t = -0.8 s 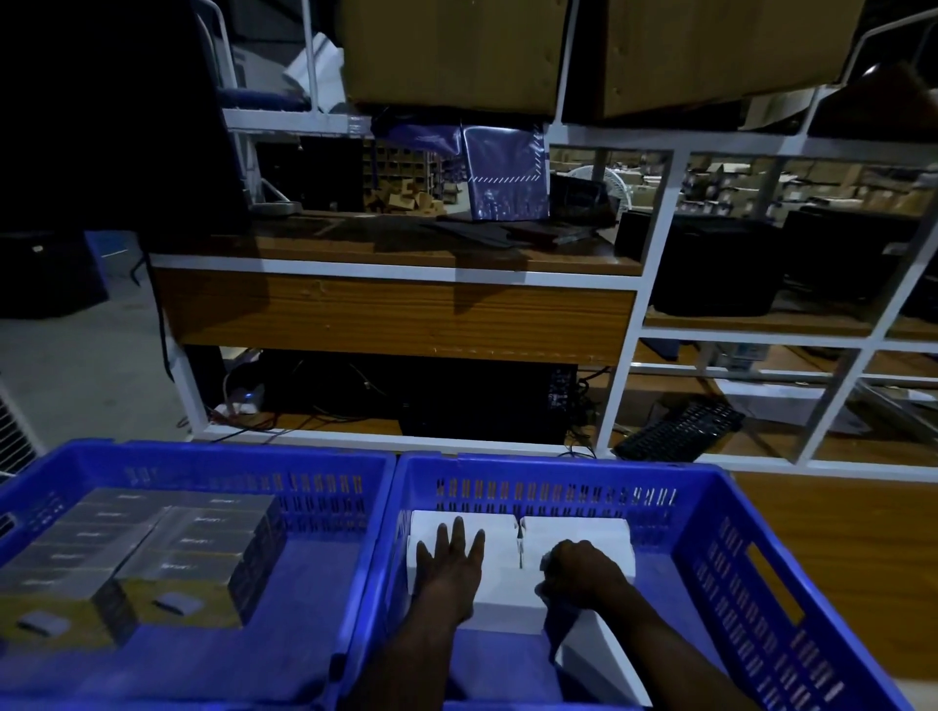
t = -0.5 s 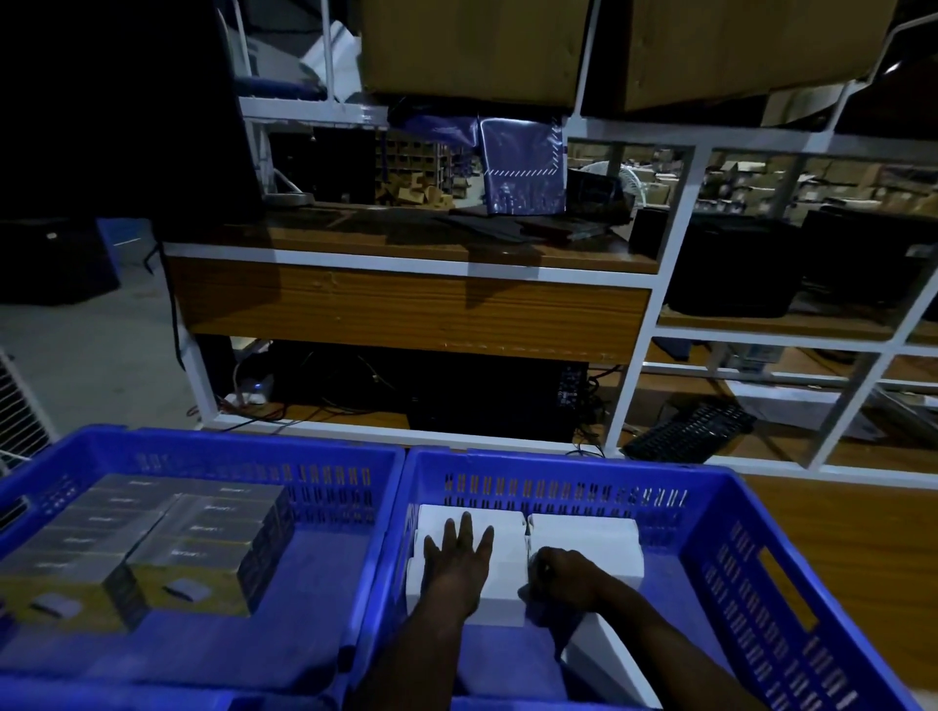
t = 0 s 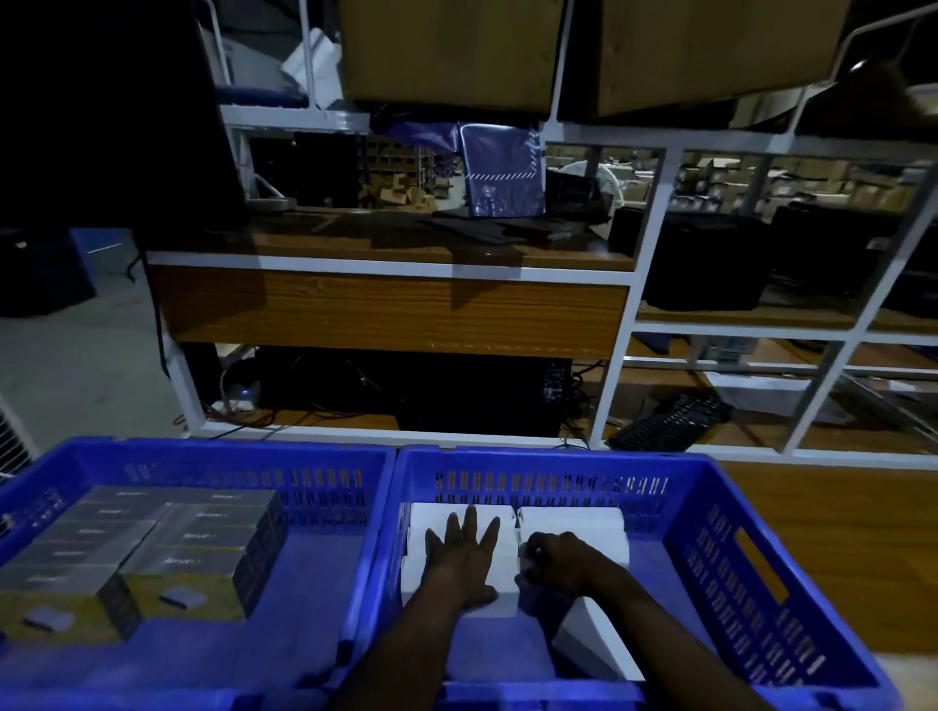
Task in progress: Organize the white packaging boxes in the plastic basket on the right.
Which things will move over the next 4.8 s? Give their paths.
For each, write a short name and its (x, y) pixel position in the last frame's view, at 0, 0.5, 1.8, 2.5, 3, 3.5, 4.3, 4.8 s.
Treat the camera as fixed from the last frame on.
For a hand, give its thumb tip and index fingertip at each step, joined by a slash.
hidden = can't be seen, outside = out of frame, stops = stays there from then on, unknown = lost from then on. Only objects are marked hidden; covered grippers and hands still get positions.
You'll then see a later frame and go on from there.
white packaging box: (594, 645) (618, 645) (595, 540) (565, 532) (561, 564) (568, 544) (574, 551) (572, 569)
left hand: (489, 591)/(492, 516) (576, 630)/(604, 560) (567, 570)/(556, 487) (542, 522)/(517, 491) (536, 556)/(539, 507) (535, 540)/(532, 504) (525, 568)/(528, 523) (537, 573)/(541, 525)
right hand: (521, 575)/(529, 553) (726, 584)/(738, 525) (688, 561)/(720, 557) (578, 533)/(587, 515) (572, 562)/(566, 530) (577, 517)/(613, 493) (584, 539)/(627, 499) (593, 575)/(624, 550)

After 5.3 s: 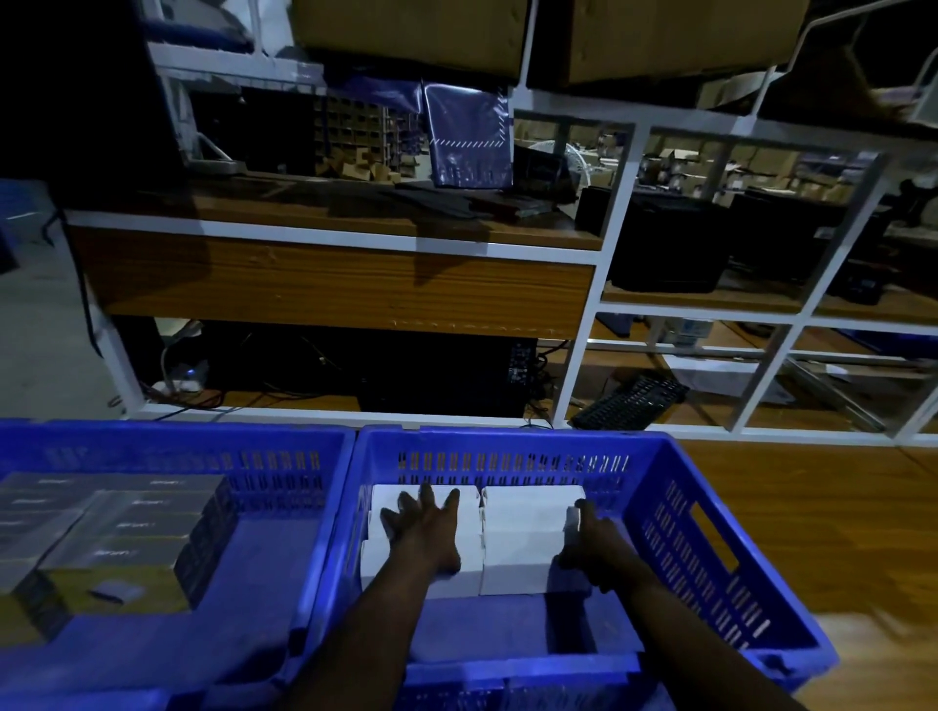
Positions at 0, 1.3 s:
left hand: (440, 568)/(451, 486) (410, 588)/(447, 492)
right hand: (559, 559)/(582, 515) (514, 588)/(537, 486)

